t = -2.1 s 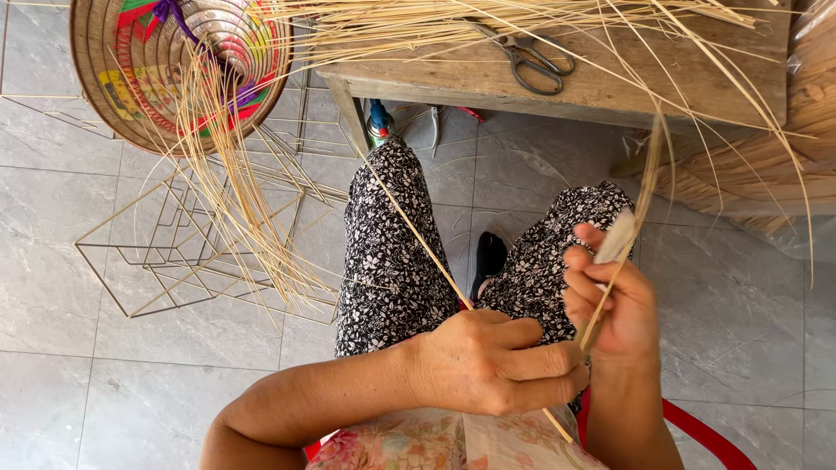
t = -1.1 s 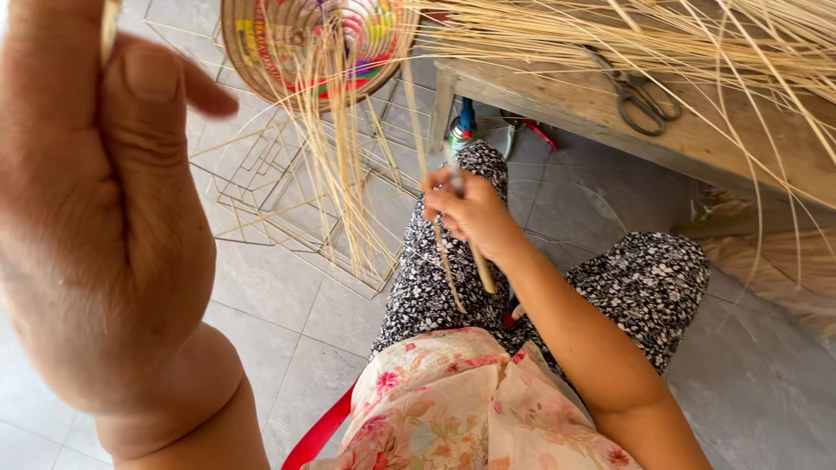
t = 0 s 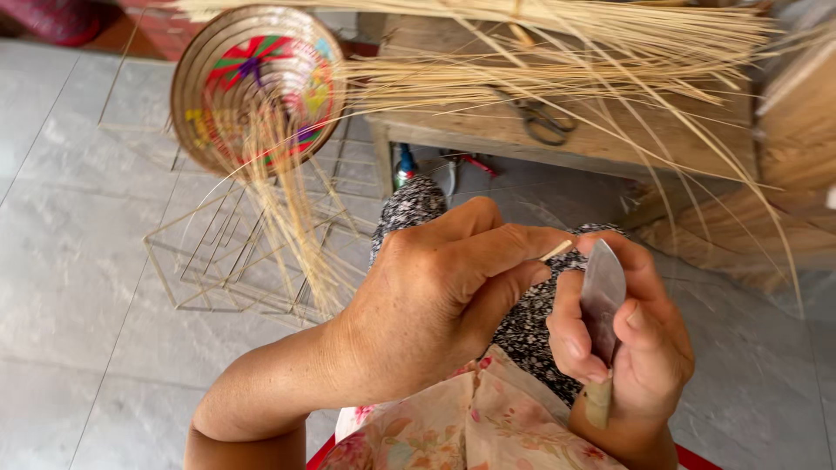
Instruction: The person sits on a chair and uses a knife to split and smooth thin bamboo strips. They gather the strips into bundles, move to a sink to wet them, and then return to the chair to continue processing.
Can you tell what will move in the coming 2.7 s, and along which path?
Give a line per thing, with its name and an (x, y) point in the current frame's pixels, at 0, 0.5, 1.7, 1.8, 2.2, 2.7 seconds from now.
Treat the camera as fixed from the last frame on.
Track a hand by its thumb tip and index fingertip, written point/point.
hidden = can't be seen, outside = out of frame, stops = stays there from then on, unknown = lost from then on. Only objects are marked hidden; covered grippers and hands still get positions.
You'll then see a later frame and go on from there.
knife with wooden handle: (601, 329) (689, 360) (673, 351) (703, 358) stops
thin bamboo strip: (549, 255) (687, 272) (571, 283) (577, 285) (584, 269) (656, 270)
left hand: (533, 272)/(562, 236) (673, 281)/(707, 255) (649, 279)/(685, 246) (653, 291)/(692, 257) (642, 275)/(676, 249) (643, 286)/(675, 258)
right hand: (643, 308)/(588, 237) (741, 341)/(708, 263) (710, 319)/(680, 253) (752, 329)/(722, 258) (738, 309)/(691, 245) (747, 316)/(713, 260)

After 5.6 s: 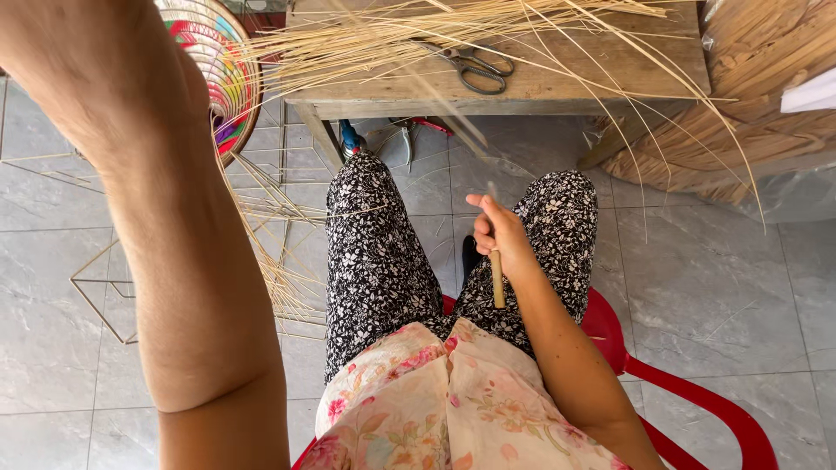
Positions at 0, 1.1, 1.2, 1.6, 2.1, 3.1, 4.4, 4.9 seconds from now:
knife with wooden handle: (495, 251) (526, 214) (532, 211) (720, 231) (559, 224) (501, 276) (492, 264) (506, 259)
thin bamboo strip: (425, 91) (327, 155) (335, 158) (507, 177) (484, 241) (441, 248) (564, 260) (475, 182)
left hand: outside (121, 133)/(138, 129) (134, 138)/(152, 141) (37, 156)/(55, 151) (477, 226)/(475, 187) (465, 211)/(459, 191) (452, 200)/(456, 178) (461, 204)/(460, 185)
right hand: (486, 200)/(469, 201) (535, 166)/(520, 158) (543, 162)/(529, 159) (761, 183)/(744, 180) (499, 219)/(518, 198) (506, 234)/(477, 192) (487, 205)/(466, 185) (501, 198)/(479, 182)

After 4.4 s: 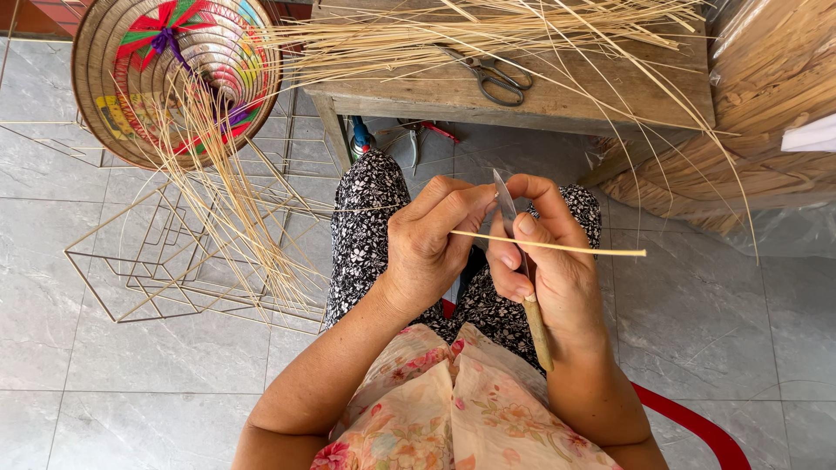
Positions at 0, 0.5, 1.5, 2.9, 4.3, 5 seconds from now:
knife with wooden handle: (522, 272) (535, 269) (529, 255) (514, 254) hidden (498, 178)
thin bamboo strip: (594, 274) (509, 191) (469, 132) (344, 119) hidden (417, 119)
left hand: (483, 207)/(493, 185) (491, 212)/(493, 193) (488, 191)/(481, 140) outside/(200, 82) (49, 9)/outside (313, 27)/outside
right hand: (524, 214)/(502, 194) (537, 209)/(514, 192) (512, 196)/(497, 185) (503, 194)/(498, 195) (534, 123)/(517, 135) (474, 186)/(467, 193)

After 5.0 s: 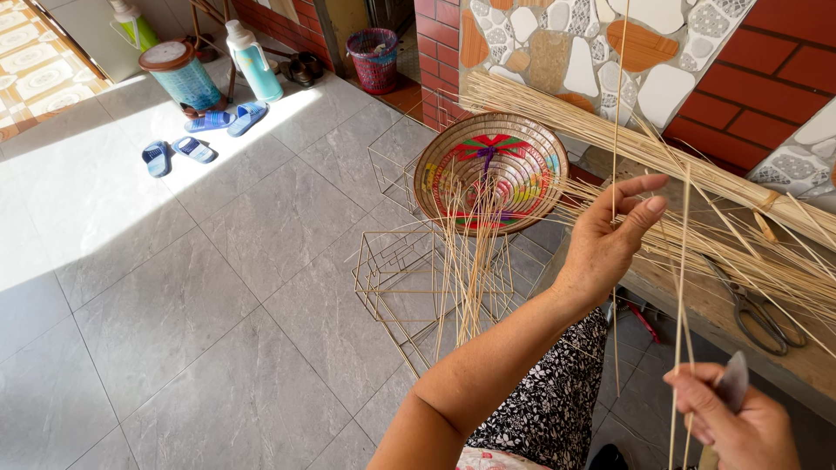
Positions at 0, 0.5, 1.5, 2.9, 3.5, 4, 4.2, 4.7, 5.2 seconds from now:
knife with wooden handle: (726, 398) (728, 390) (672, 371) (672, 409) (695, 412) (701, 458) outside (680, 464) (693, 462)
thin bamboo strip: (682, 300) (695, 321) (654, 289) (588, 237) (593, 271) (521, 260) (440, 233) hidden hidden
bundle of thin bamboo strips: (470, 261) (470, 261) (470, 261) (470, 261) (470, 261) (470, 261) (470, 261) (470, 261) (443, 260)
left hand: (657, 208)/(661, 186) (669, 284)/(697, 289) (666, 269)/(687, 287) (585, 222)/(609, 222) (581, 224)/(604, 222) (509, 171)/(521, 180) (447, 184)/(456, 188) (491, 247)/(442, 232) (445, 253)/(445, 260)
right hand: (693, 388)/(679, 388) (697, 344)/(685, 347) (648, 344)/(637, 358) (645, 395)/(632, 400) (663, 382)/(653, 378) (678, 406)/(674, 400) (679, 422)/(671, 416) (657, 416)/(648, 411) (670, 415)/(660, 411)

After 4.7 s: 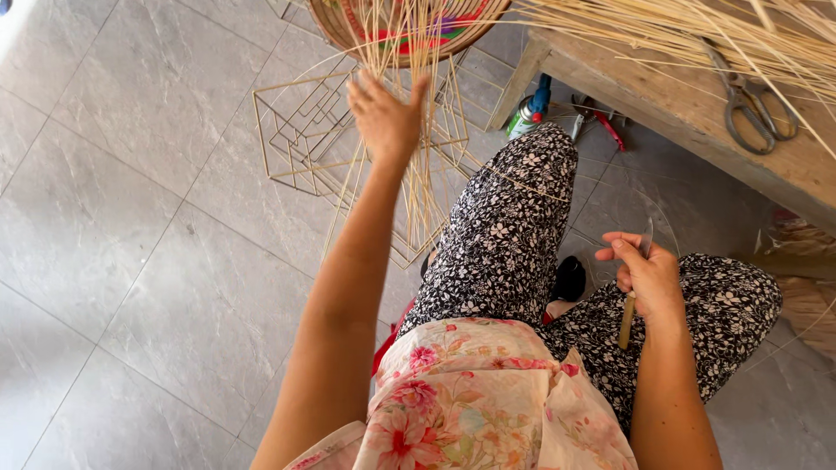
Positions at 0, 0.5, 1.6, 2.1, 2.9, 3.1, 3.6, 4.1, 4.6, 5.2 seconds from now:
knife with wooden handle: (636, 283) (649, 280) (576, 230) (586, 250) (625, 298) (660, 272) (621, 266) (617, 266) (614, 268) (602, 248)
bundle of thin bamboo strips: (411, 124) (354, 120) (535, 31) (654, 76) (680, 135) (605, 93) (391, 83) (401, 101) (401, 94) (378, 86)
left hand: (426, 75)/(355, 65) (366, 97)/(369, 107) (460, 53)/(485, 46) (581, 116)/(592, 106) (586, 157)/(592, 155) (517, 114)/(521, 117) (372, 133)/(359, 113) (395, 132)/(373, 110) (395, 131)/(384, 132) (370, 107)/(382, 112)
right hand: (619, 243)/(610, 239) (632, 240)/(621, 237) (541, 218)/(544, 180) (563, 212)/(549, 196) (646, 260)/(597, 246) (673, 233)/(631, 221) (625, 225)/(593, 224) (621, 223)/(589, 223) (613, 227)/(583, 226) (597, 207)/(567, 206)

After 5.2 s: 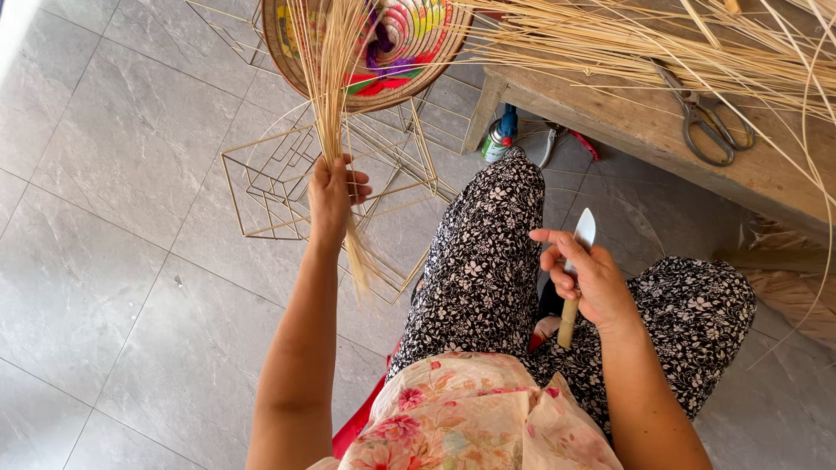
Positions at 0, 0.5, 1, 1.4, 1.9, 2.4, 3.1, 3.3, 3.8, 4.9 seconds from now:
knife with wooden handle: (575, 277) (580, 264) (821, 196) outside outside outside outside (826, 250) (730, 288) (630, 288)
bundle of thin bamboo strips: (333, 150) (357, 147) (523, 204) (539, 225) (506, 205) (536, 227) (533, 241) (531, 244) (550, 210) (567, 173)
left hand: (336, 157)/(349, 159) (356, 166)/(376, 175) (465, 245)/(477, 254) (481, 259)/(491, 263) (464, 243)/(478, 253) (482, 254)/(498, 265) (479, 266)/(490, 278) (479, 264)/(486, 280) (524, 244)/(535, 248) (572, 177)/(585, 183)
right hand: (564, 237)/(537, 236) (565, 229)/(542, 225) (772, 155)/(792, 117) (834, 171)/(795, 189) outside (831, 201)/(805, 199) outside/(818, 196) (820, 201)/(795, 199) (715, 247)/(688, 240) (593, 271)/(598, 242)

